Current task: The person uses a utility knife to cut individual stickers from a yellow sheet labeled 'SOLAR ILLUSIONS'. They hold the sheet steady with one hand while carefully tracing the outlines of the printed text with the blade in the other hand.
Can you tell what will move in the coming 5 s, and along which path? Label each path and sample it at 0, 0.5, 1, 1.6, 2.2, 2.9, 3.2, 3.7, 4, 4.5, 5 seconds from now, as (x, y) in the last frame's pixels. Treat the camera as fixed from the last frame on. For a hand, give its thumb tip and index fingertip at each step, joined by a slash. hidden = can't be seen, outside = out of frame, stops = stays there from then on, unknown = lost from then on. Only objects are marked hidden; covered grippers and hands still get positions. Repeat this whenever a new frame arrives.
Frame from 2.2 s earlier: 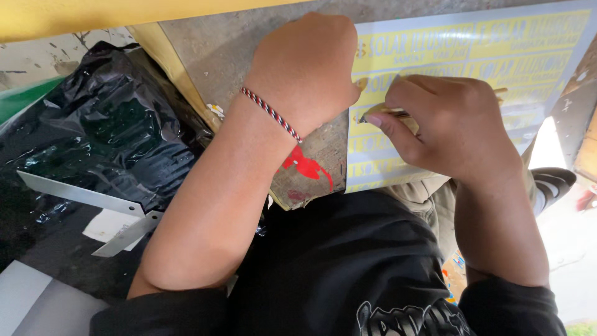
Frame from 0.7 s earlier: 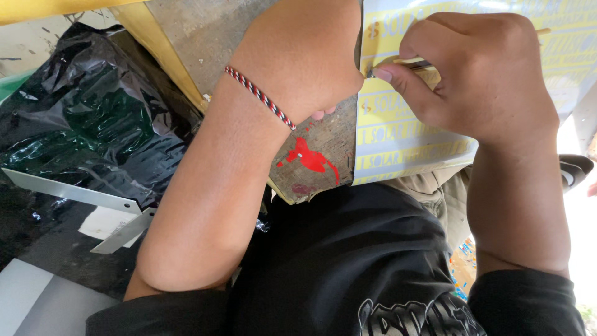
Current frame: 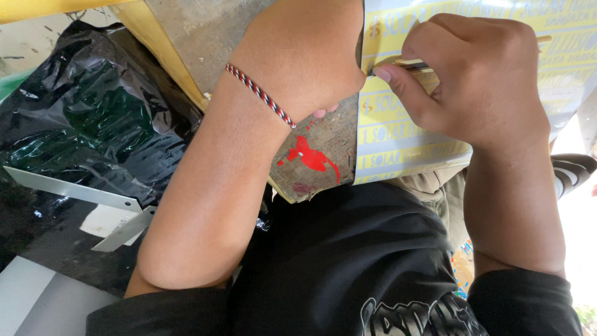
craft knife blade with thin wooden handle: (403, 66) (409, 71) (407, 71) (404, 71) (417, 71) (482, 91) (480, 91) (475, 89) (474, 87) (558, 11) outside
left hand: (342, 65)/(340, 62) (351, 54)/(351, 18) (340, 66)/(342, 43) (348, 66)/(342, 51) (348, 67)/(337, 37) (354, 72)/(336, 91) (363, 70)/(342, 85) outside/(355, 36) outside outside outside
right hand: (391, 71)/(428, 71) (397, 74)/(432, 75) (389, 71)/(427, 76) (388, 72)/(427, 78) (404, 69)/(433, 77) (464, 86)/(482, 92) (459, 84)/(478, 91) (456, 80)/(474, 91) (453, 79)/(470, 89) (524, 5)/(551, 18) outside

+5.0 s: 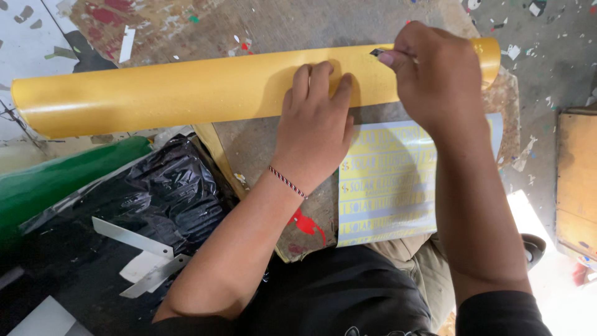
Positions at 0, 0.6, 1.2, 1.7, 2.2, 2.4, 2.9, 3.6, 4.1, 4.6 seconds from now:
craft knife blade with thin wooden handle: (392, 54) (380, 57) (433, 64) (389, 58) (380, 54) (380, 56) (381, 57) (381, 58) (384, 59) (405, 65)
right hand: (387, 54)/(404, 54) (358, 49)/(380, 51) (409, 55)/(426, 62) (368, 55)/(391, 58) (357, 48)/(380, 50) (357, 48)/(380, 50) (356, 50)/(380, 52) (359, 55)/(383, 54) (362, 58)/(384, 57) (378, 58)/(402, 68)

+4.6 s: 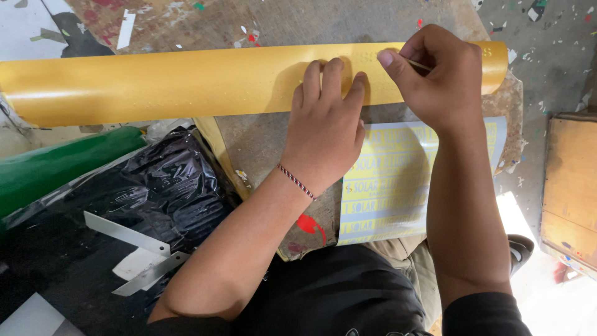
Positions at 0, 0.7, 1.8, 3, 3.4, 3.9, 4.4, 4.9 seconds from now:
craft knife blade with thin wooden handle: (414, 63) (409, 182) (385, 189) (385, 188) (385, 188) (385, 187) (403, 186) (411, 184)
left hand: (358, 123)/(358, 78) (356, 162)/(342, 159) (349, 169)/(344, 155) (351, 171)/(345, 153) stops
right hand: (387, 56)/(410, 67) (391, 180)/(403, 179) (368, 183)/(388, 188) (368, 182)/(386, 184) (367, 183)/(387, 185) (366, 180)/(385, 183) (384, 180)/(399, 181) (393, 178)/(406, 177)

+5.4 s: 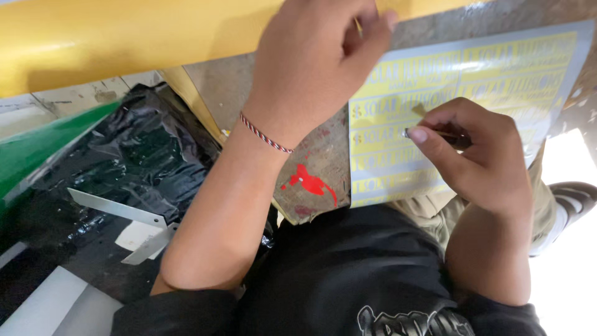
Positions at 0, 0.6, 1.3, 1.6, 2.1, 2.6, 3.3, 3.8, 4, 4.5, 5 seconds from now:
craft knife blade with thin wooden handle: (438, 134) outside outside outside outside outside outside outside outside outside (380, 117)
left hand: (388, 30)/(364, 36) (345, 30)/outside (349, 24)/outside (350, 23)/outside (350, 25)/outside (350, 27)/outside (350, 28)/outside (351, 28)/outside (352, 30)/outside (338, 12)/outside (338, 94)/(330, 76)
right hand: (416, 128)/(427, 125) outside outside outside outside outside outside outside outside outside (359, 123)/(381, 116)

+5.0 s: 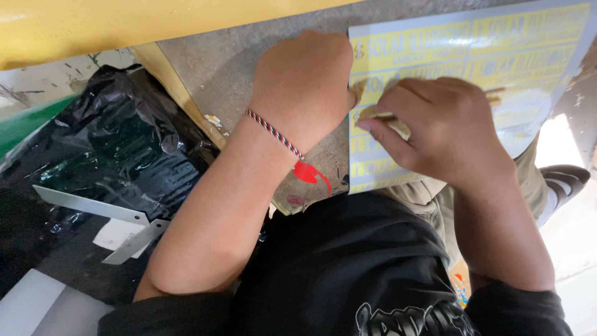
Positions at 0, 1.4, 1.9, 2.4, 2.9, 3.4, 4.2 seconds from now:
craft knife blade with thin wooden handle: (388, 118) (387, 108) (391, 109) (389, 111) (389, 112) (389, 112) (477, 121)
left hand: (343, 91)/(335, 72) (344, 102)/(335, 82) (344, 95)/(336, 78) (341, 96)/(336, 78) (340, 93)/(336, 79) (348, 97)/(341, 83) (342, 119)/(328, 131)
right hand: (366, 123)/(390, 117) (376, 112)/(400, 107) (377, 111)/(402, 111) (372, 114)/(402, 115) (374, 115)/(404, 117) (372, 115)/(402, 117) (455, 117)/(469, 118)

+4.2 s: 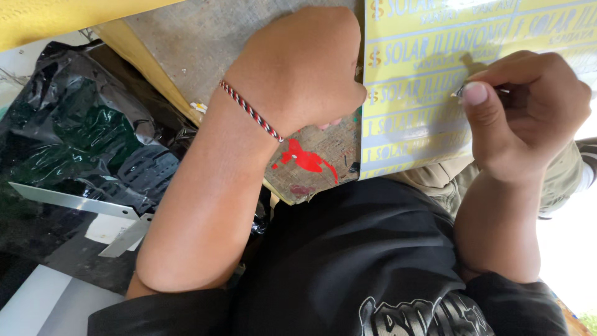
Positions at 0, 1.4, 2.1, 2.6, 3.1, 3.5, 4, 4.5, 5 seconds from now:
craft knife blade with thin wooden handle: (493, 91) (425, 99) (395, 90) (392, 93) (393, 92) (390, 92) (390, 90) (416, 85) (448, 64)
left hand: (336, 95)/(320, 110) (376, 82)/(346, 84) (350, 90)/(342, 65) (353, 75)/(348, 46) (352, 84)/(344, 56) (352, 76)/(347, 54) (359, 88)/(351, 60) (359, 87)/(350, 60) (359, 96)/(344, 103)
right hand: (467, 88)/(483, 88) (431, 103)/(439, 98) (426, 91)/(426, 100) (422, 94)/(418, 97) (423, 96)/(418, 101) (417, 97)/(419, 105) (417, 96)/(420, 102) (443, 94)/(443, 90) (460, 77)/(468, 64)

